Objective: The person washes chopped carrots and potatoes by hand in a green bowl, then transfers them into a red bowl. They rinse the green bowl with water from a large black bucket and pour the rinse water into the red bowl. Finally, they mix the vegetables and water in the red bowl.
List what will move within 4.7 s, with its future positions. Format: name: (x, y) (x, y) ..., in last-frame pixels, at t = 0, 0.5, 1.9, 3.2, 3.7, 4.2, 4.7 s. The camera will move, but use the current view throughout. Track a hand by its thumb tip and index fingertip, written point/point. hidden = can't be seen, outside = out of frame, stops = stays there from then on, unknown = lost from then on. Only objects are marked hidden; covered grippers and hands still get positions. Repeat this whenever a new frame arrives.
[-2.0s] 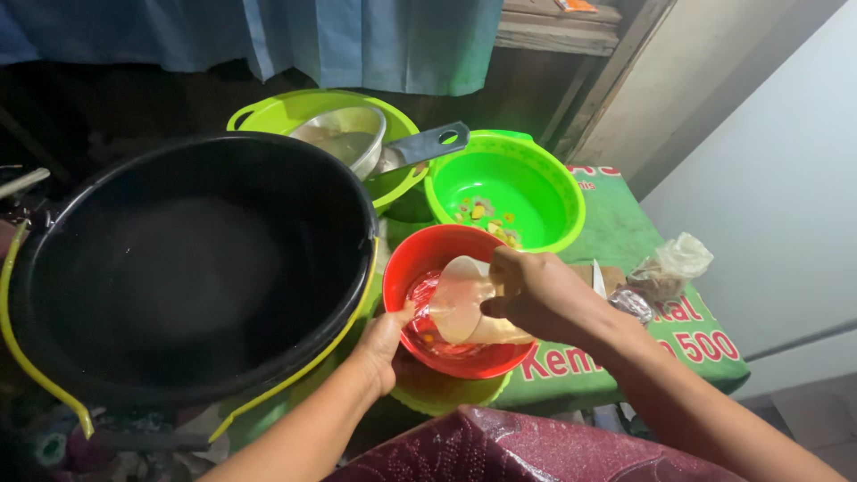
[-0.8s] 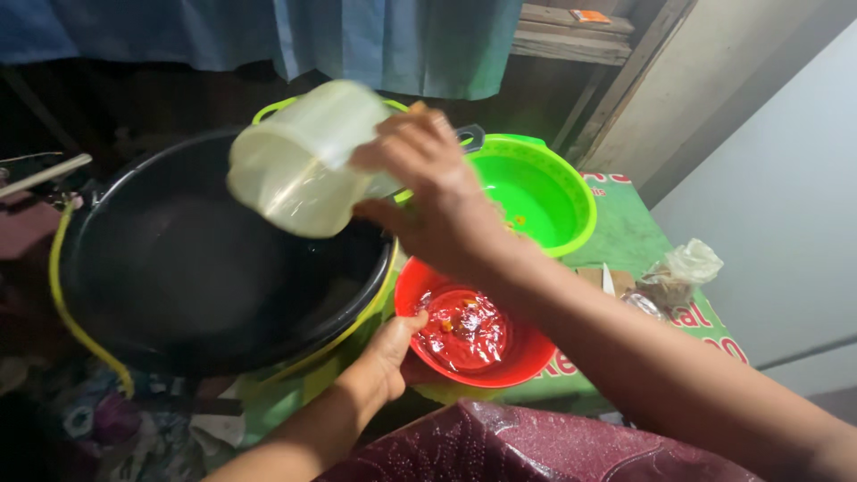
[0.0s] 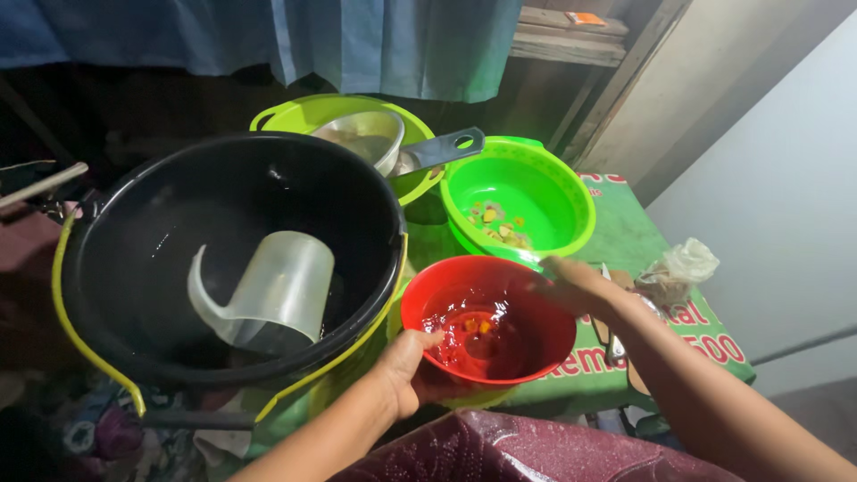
red plastic bowl: (489, 321) (507, 343) (561, 335) (591, 304) stops
chopped orange carrot pieces: hidden hidden (453, 328) (472, 335) (476, 329) (480, 324) (471, 337)
left hand: (442, 330)/(461, 332) (459, 338)/(494, 358) (485, 295)/(492, 322) (446, 379)/(436, 311) (444, 372)/(444, 334) (458, 373)/(445, 320) (456, 370)/(451, 333)
right hand: (533, 289)/(541, 272) (577, 304)/(543, 294) (612, 326)/(599, 313) (471, 380)/(469, 305) (459, 369)/(453, 322) (477, 359)/(465, 296) (466, 368)/(466, 340)

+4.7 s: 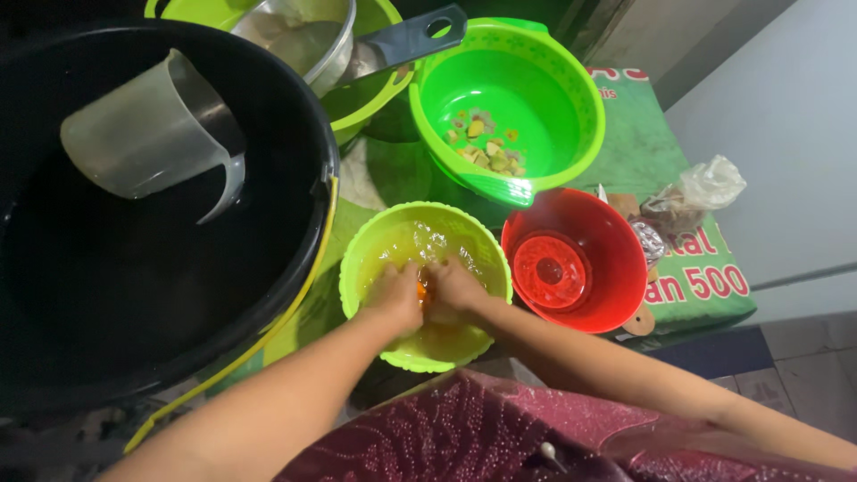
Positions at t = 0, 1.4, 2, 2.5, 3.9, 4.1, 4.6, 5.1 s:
chopped orange carrot pieces: (423, 289) (436, 257) (424, 280) (428, 259) (421, 262) (415, 279) (421, 263) (416, 273)
left hand: (413, 315)/(410, 273) (429, 283)/(405, 237) (416, 313)/(408, 273) (421, 291)/(401, 234) (404, 318)/(401, 267) (407, 296)/(395, 272) (413, 311)/(394, 236) (408, 298)/(398, 266)
right hand: (424, 312)/(426, 281) (440, 276)/(430, 232) (423, 301)/(422, 284) (418, 281)/(410, 211) (426, 322)/(412, 256) (418, 300)/(418, 287) (429, 312)/(408, 224) (420, 312)/(405, 270)

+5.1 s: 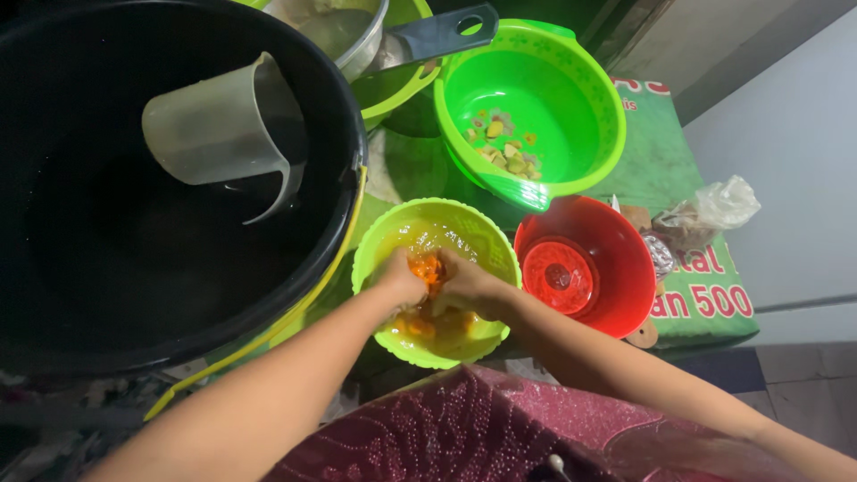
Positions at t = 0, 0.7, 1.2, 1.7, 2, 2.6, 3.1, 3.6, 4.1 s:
chopped orange carrot pieces: (427, 270) (443, 232) (504, 224) (551, 277) (546, 287) (555, 281) (555, 281) (555, 281) (435, 283)
left hand: (418, 295)/(411, 263) (437, 257)/(428, 224) (508, 247)/(497, 217) (563, 291)/(548, 271) (567, 288)/(565, 268) (478, 253)/(475, 235) (421, 321)/(417, 260) (425, 312)/(419, 275) (429, 291)/(435, 270)
right hand: (430, 311)/(418, 267) (441, 289)/(432, 233) (515, 271)/(505, 228) (573, 309)/(555, 268) (573, 294)/(558, 264) (515, 253)/(503, 243) (448, 330)/(437, 272) (427, 317)/(424, 294) (440, 306)/(431, 275)

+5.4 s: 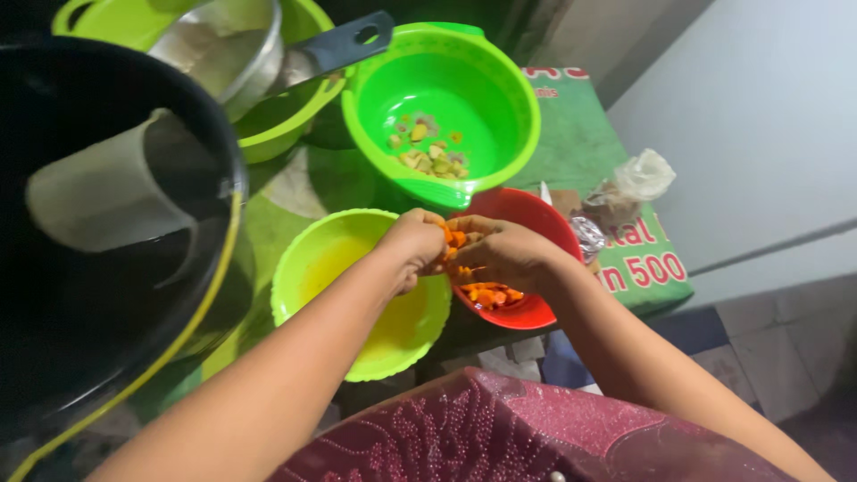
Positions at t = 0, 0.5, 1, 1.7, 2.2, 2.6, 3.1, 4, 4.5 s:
chopped orange carrot pieces: (455, 245) (506, 273) (489, 273) (489, 273) (489, 273) (489, 273) (489, 273) (481, 268) (509, 276)
left hand: (442, 246)/(449, 227) (508, 260)/(509, 243) (442, 250)/(438, 241) (364, 307)/(365, 303) (364, 309)/(363, 309) (347, 290)/(346, 295) (421, 285)/(433, 274) (490, 329)/(486, 314) (519, 299)/(501, 286)
right hand: (458, 261)/(443, 234) (526, 270)/(507, 248) (491, 232)/(478, 221) (379, 331)/(372, 301) (362, 340)/(364, 325) (383, 324)/(377, 307) (474, 254)/(476, 245) (477, 262)/(474, 254) (494, 240)/(486, 233)

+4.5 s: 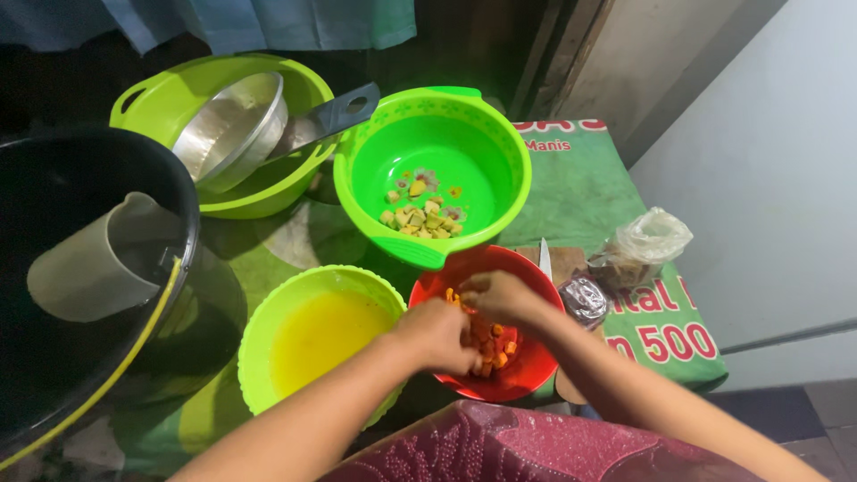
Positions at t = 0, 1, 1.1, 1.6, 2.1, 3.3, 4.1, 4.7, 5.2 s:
chopped orange carrot pieces: (485, 335) (461, 338) stops
chopped pale yellow potato pieces: (422, 218) (425, 233) (422, 235) (416, 243) (422, 223) (505, 306) (491, 309) (491, 309) (414, 241)
left hand: (472, 363)/(457, 347) (412, 260)/(394, 210) (411, 264)/(393, 219) (415, 252)/(414, 215) (427, 226)/(431, 206) (509, 269)/(509, 272) (411, 230)/(392, 201) (414, 254)/(399, 212) (424, 251)/(431, 249)
right hand: (461, 298)/(458, 290) (425, 264)/(435, 217) (425, 265)/(434, 213) (422, 255)/(418, 228) (427, 232)/(428, 207) (529, 298)/(505, 266) (422, 219)/(420, 199) (414, 243)/(413, 221) (426, 251)/(423, 232)

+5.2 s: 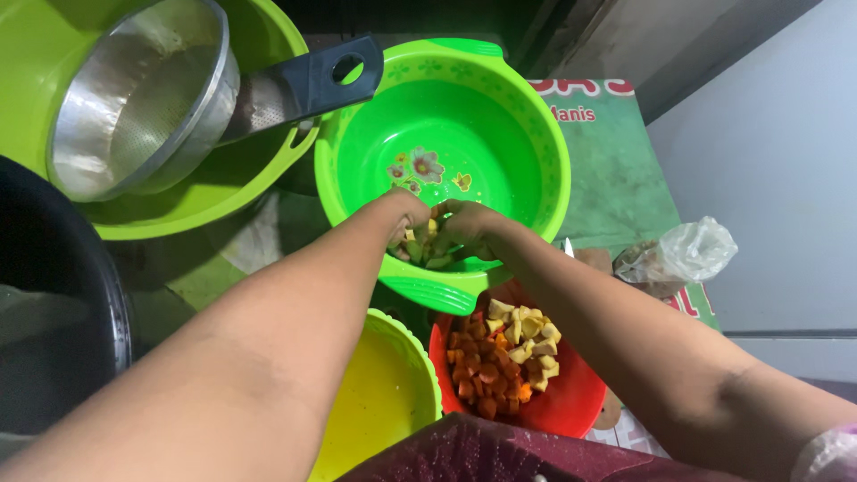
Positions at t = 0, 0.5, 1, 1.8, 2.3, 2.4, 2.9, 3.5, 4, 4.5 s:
chopped pale yellow potato pieces: (422, 240) (434, 234) (537, 254) (531, 348) stops
left hand: (426, 239)/(431, 232) (434, 229)/(437, 217) (539, 267)/(539, 248) (518, 278)/(518, 266) (424, 244)/(414, 239) (425, 248)/(418, 243) (410, 232)/(422, 214) (488, 330)/(501, 323) (343, 407)/(338, 350) (275, 402)/(278, 382)
right hand: (436, 250)/(427, 217) (447, 243)/(427, 207) (558, 289)/(524, 234) (566, 261)/(550, 242) (430, 233)/(424, 217) (428, 236)/(429, 223) (433, 237)/(429, 227) (546, 328)/(536, 304) (411, 431)/(391, 405) (375, 416)/(371, 409)

